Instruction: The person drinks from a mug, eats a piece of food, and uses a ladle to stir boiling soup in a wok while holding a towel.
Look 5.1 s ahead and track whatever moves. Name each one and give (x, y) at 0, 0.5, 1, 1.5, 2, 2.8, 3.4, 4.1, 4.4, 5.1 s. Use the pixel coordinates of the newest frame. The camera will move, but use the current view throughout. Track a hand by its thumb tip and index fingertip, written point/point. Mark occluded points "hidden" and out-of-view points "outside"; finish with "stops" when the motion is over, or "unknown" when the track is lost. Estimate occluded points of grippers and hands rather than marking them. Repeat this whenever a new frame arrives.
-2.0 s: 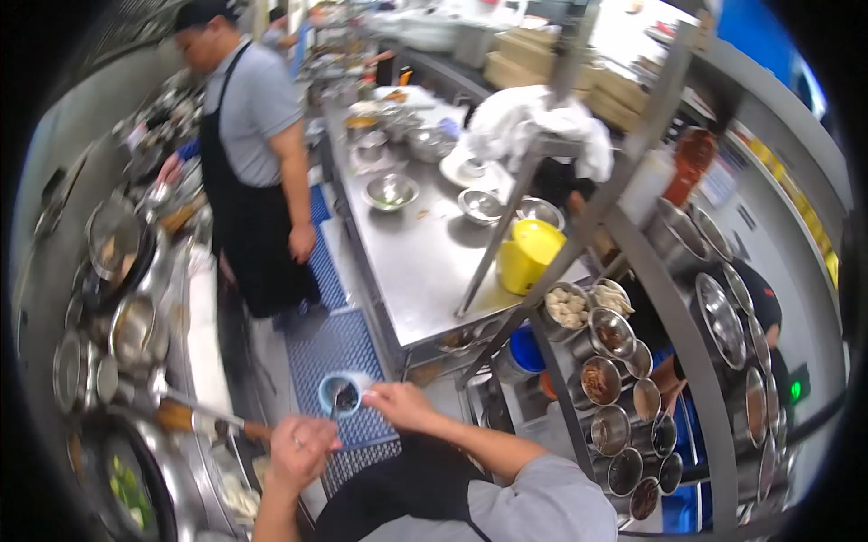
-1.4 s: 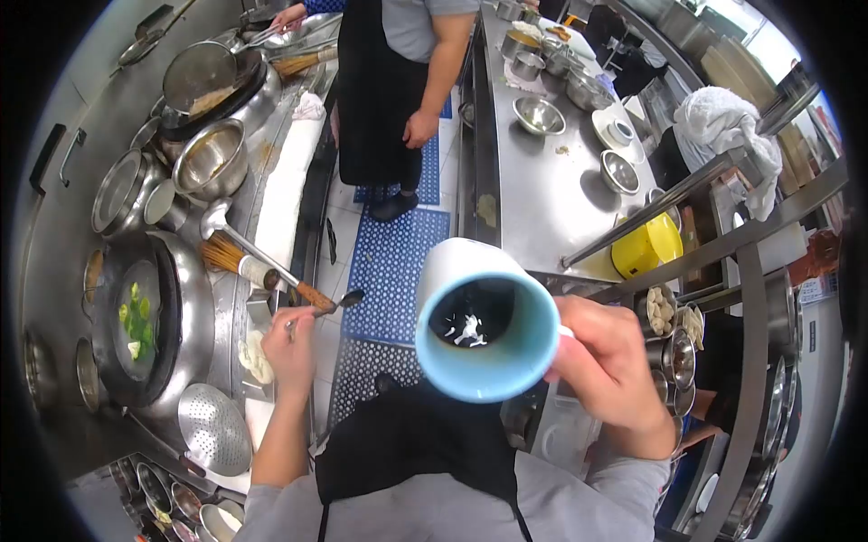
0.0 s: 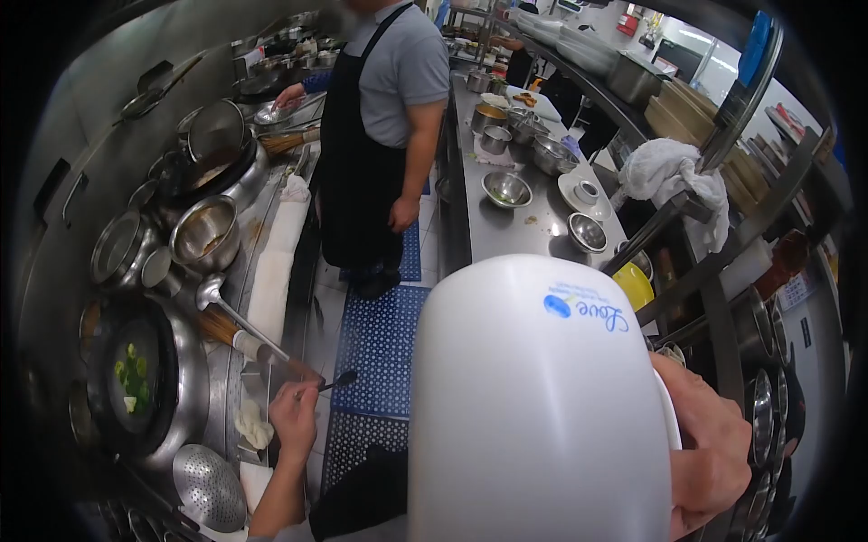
white mug with blue interior: (540, 400) (564, 402) (460, 410) (397, 353) (401, 281) (469, 239) stops
small metal spoon: (334, 383) (330, 382) (325, 370) (326, 348) (433, 253) (475, 217) stops
left hand: (312, 390)/(313, 385) (307, 391)/(307, 387) (280, 382)/(284, 378) (298, 345)/(305, 341) (372, 306)/(364, 294) (392, 477)/(390, 475) (386, 462)/(382, 465) (392, 466)/(389, 467) (396, 468)/(392, 466) (342, 457)/(341, 452)
right hand: outside/(615, 461) outside/(640, 470) (528, 428)/(525, 423) (423, 364)/(422, 377) (415, 290)/(408, 301) (475, 243)/(475, 251) (516, 251)/(519, 252) (508, 244)/(516, 244) (473, 249)/(480, 251) (355, 456)/(352, 458)

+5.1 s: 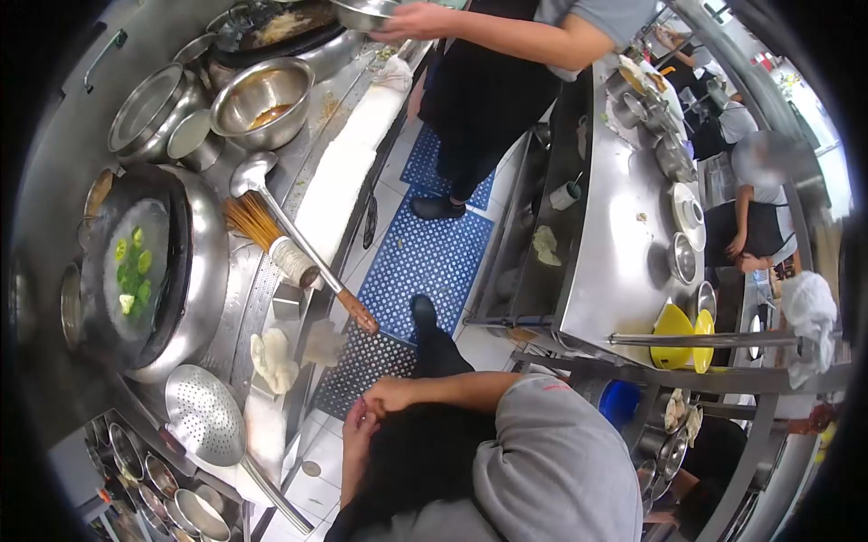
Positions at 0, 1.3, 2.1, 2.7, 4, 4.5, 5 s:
long metal ladle with wooden handle: (300, 241) (300, 241) (300, 241) (300, 241) (300, 241) (300, 241) (281, 223)
left hand: (369, 412)/(366, 402) (394, 383)/(401, 395) (332, 495)/(327, 490) (344, 482)/(344, 480) (370, 392)/(371, 393) (347, 430)/(346, 431) (358, 464)/(357, 466)
right hand: (380, 409)/(376, 410) (522, 230)/(523, 221) (332, 496)/(322, 492) (332, 485)/(329, 481) (529, 286)/(527, 282) (508, 293)/(506, 290) (347, 325)/(349, 320)

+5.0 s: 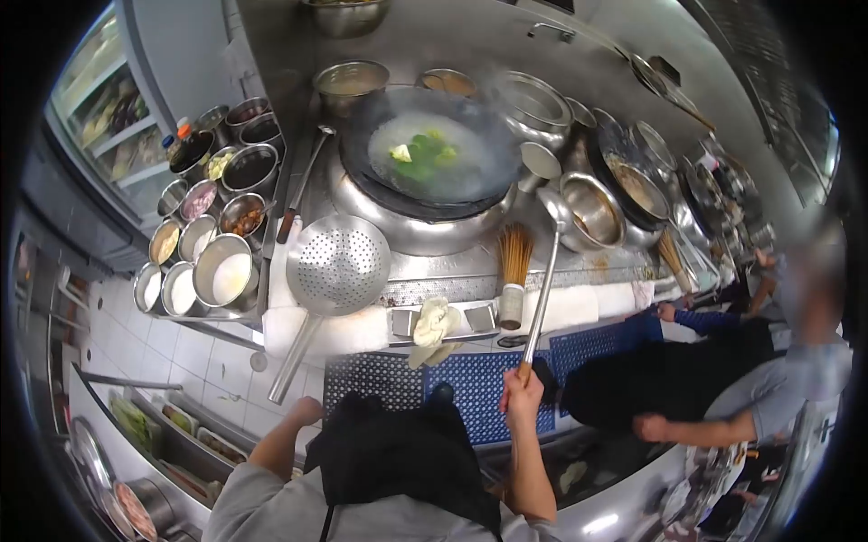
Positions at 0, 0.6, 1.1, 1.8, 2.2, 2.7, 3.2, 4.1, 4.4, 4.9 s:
long metal ladle with wooden handle: (545, 289) (487, 188) (463, 155) (534, 211) (497, 197) (467, 171) (466, 187) (460, 174) (518, 221) (538, 291)
left hand: (323, 417)/(317, 416) (347, 411)/(343, 412) (306, 456)/(301, 466) (332, 422)/(328, 419) (313, 418)/(306, 420) (293, 446)/(292, 448) (311, 421)/(305, 421) (305, 427)/(303, 431) (322, 421)/(321, 423) (327, 425)/(321, 421)
right hand: (508, 373)/(511, 373) (526, 257)/(527, 223) (480, 197)/(489, 181) (593, 311)/(592, 269) (537, 254)/(533, 224) (470, 208)/(487, 186) (514, 263)/(515, 228) (500, 236)/(496, 202) (511, 320)/(530, 290) (522, 364)/(540, 344)

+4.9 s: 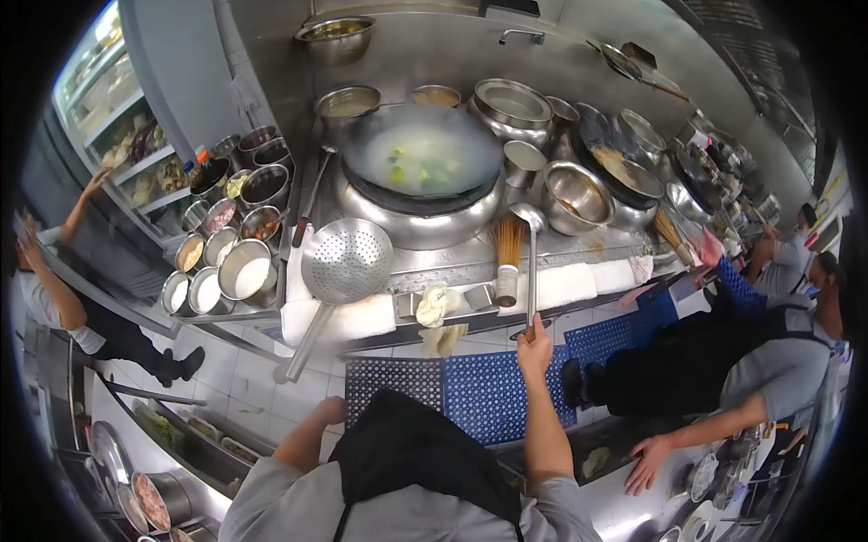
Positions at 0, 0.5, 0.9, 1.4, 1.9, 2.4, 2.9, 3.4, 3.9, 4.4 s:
left hand: (344, 418)/(340, 415) (368, 408)/(367, 407) (410, 392)/(403, 391) (400, 378)/(402, 381) (397, 406)/(399, 404) (377, 415)/(375, 417) (384, 413)/(384, 414) (367, 402)/(365, 403) (355, 401)/(357, 403) (355, 397)/(353, 401)
right hand: (522, 337)/(538, 318) (557, 430)/(563, 417) (571, 485)/(586, 472) (576, 476)/(586, 472) (574, 459)/(575, 460) (575, 456)/(578, 460) (572, 459)/(575, 461) (563, 458)/(568, 461) (473, 398)/(473, 397) (483, 418)/(484, 412)

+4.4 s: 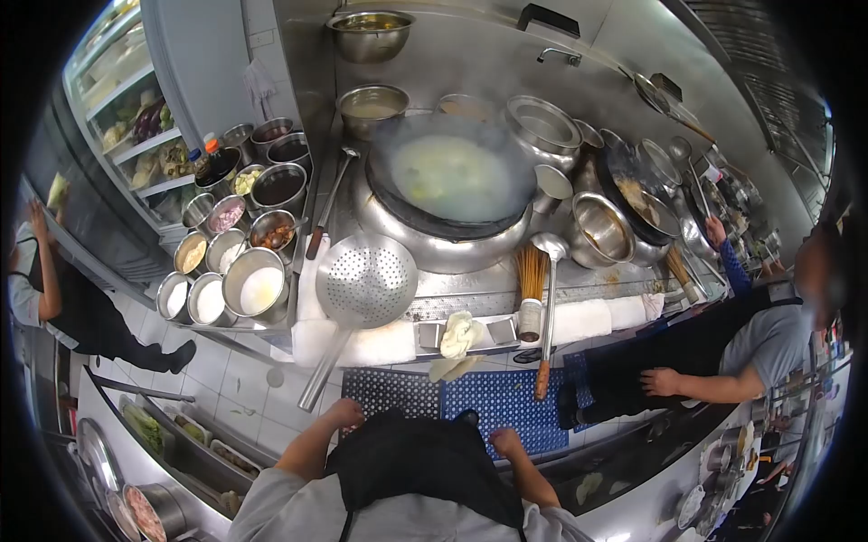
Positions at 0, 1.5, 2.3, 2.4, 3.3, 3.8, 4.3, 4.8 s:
left hand: (362, 419)/(359, 422) (366, 423)/(362, 424) (386, 406)/(383, 406) (394, 405)/(390, 405) (411, 410)/(406, 410) (426, 410)/(432, 405) (438, 409)/(447, 404) (445, 410)/(454, 401)
right hand: (487, 443)/(489, 437) (492, 461)/(492, 457) (595, 469)/(587, 475) (614, 482)/(605, 488) (621, 474)/(615, 484) stops

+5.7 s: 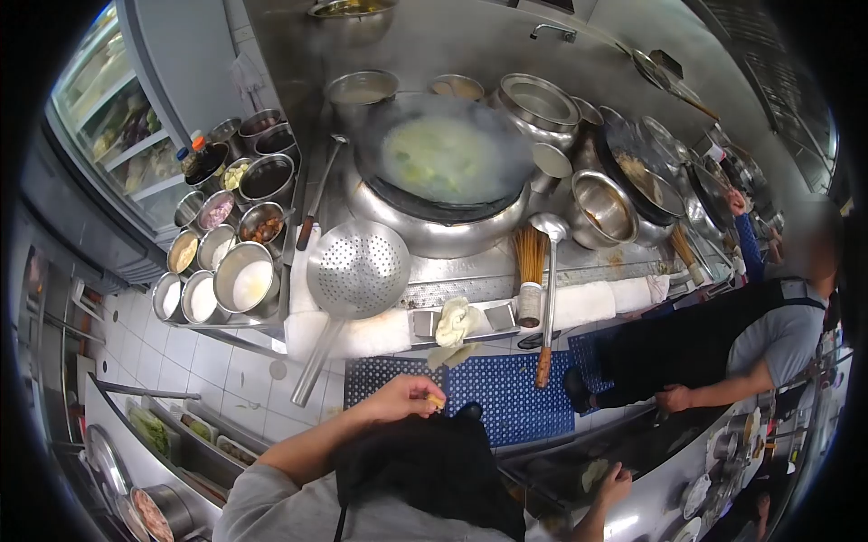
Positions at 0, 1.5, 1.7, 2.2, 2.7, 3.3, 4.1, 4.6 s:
small golden piece of food: (435, 401) (436, 404) (438, 410) (449, 404) (478, 493) hidden hidden hidden
left hand: (435, 406)/(443, 398) (435, 408)/(445, 397) (437, 416)/(453, 404) (446, 407)/(467, 393) (442, 504)/(447, 489) (446, 428)/(451, 429) (450, 420)/(442, 433) (459, 430)/(462, 440)
right hand: (620, 463)/(619, 474) (620, 464)/(617, 476) (619, 464)/(619, 475) (619, 463)/(619, 476) (619, 464)/(617, 475) (619, 463)/(618, 474) (478, 438)/(484, 447) (479, 430)/(487, 432)

